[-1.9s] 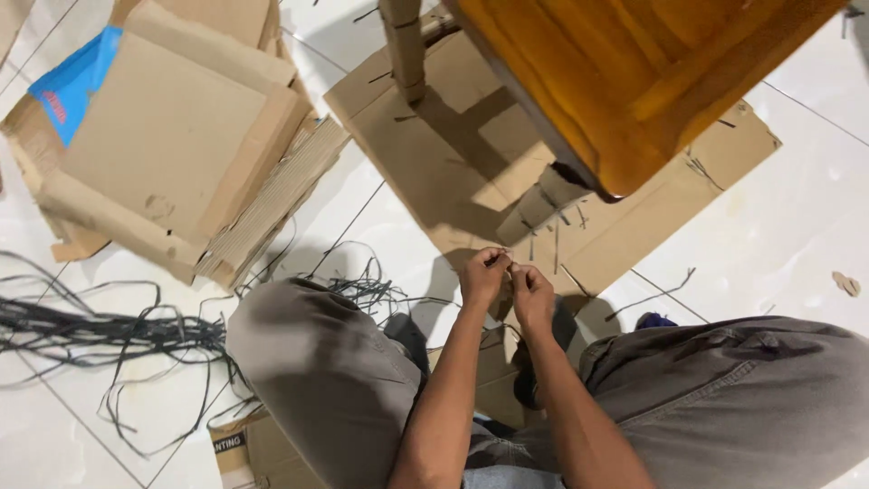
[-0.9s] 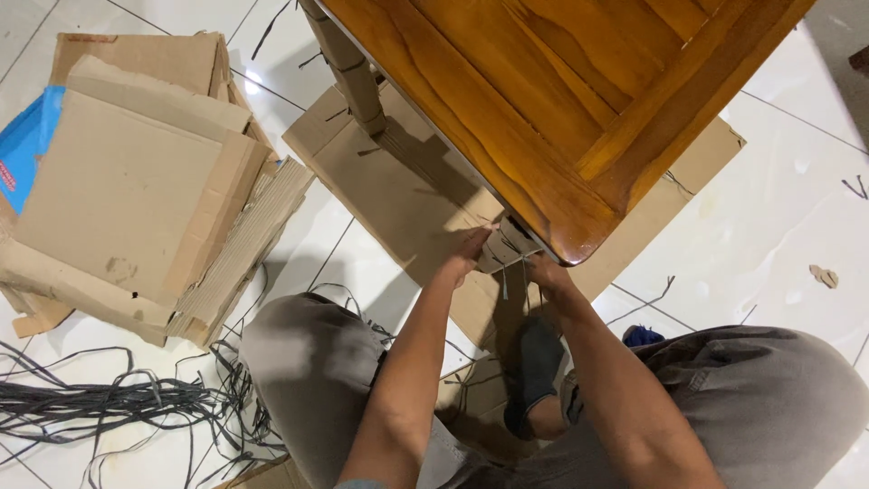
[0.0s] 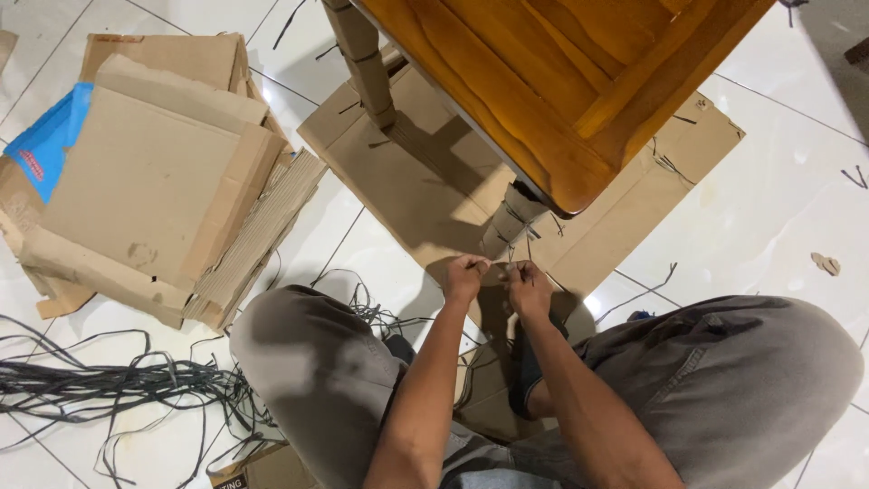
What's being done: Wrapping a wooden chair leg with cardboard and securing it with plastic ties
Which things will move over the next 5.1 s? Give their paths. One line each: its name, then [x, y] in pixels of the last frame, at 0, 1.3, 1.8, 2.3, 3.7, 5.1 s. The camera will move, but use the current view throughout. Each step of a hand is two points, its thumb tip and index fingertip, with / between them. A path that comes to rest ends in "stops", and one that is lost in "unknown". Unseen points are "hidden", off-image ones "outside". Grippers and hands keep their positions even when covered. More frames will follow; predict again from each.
right hand: [509, 267]/[508, 277] [498, 261]/[503, 266] [495, 257]/[498, 265] [498, 261]/[498, 264] [495, 256]/[499, 264] [498, 268]/[499, 266]

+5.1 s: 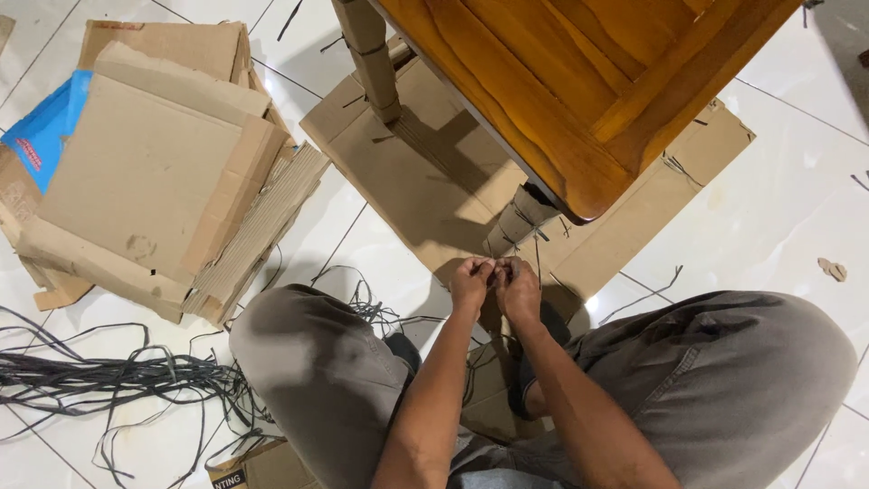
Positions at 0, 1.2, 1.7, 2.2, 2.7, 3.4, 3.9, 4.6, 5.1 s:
left hand: [491, 262]/[489, 263] [493, 255]/[495, 257] [480, 250]/[484, 247] [477, 249]/[479, 249] [480, 251]/[482, 252] [500, 263]/[499, 264] [495, 271]/[497, 263] stops
right hand: [500, 270]/[501, 269] [512, 268]/[516, 265] [509, 263]/[514, 270] [514, 262]/[513, 268] [513, 253]/[513, 254] [504, 261]/[503, 265] stops

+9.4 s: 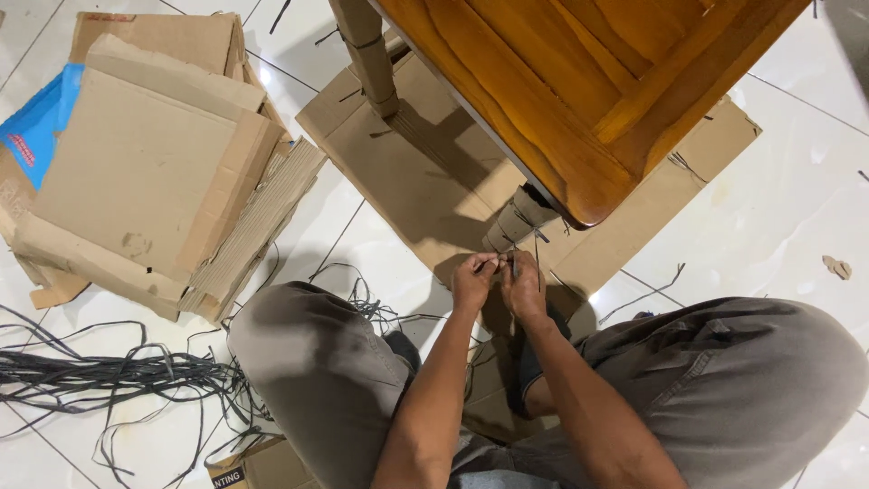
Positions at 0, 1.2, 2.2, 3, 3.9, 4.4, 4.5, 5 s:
right hand: [501, 264]/[504, 261] [505, 258]/[510, 265] [505, 263]/[508, 272] [506, 271]/[510, 276] [508, 273]/[511, 278] [504, 274]/[506, 277] [503, 275]/[508, 278] [502, 297]/[505, 292]

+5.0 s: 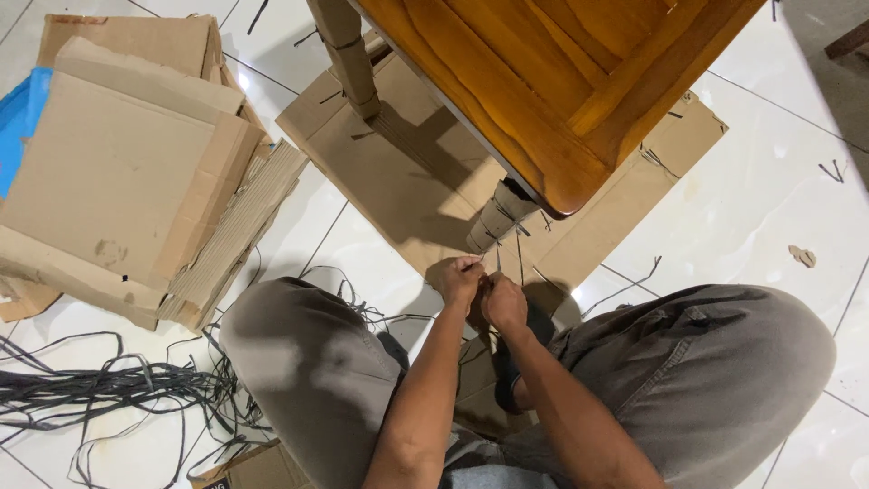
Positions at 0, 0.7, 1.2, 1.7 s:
left hand: [482, 267]/[480, 263] [462, 273]/[460, 271] [463, 247]/[462, 248] [420, 142]/[420, 139]
right hand: [486, 292]/[489, 287] [498, 283]/[501, 284] [526, 247]/[527, 262] [659, 195]/[657, 172]

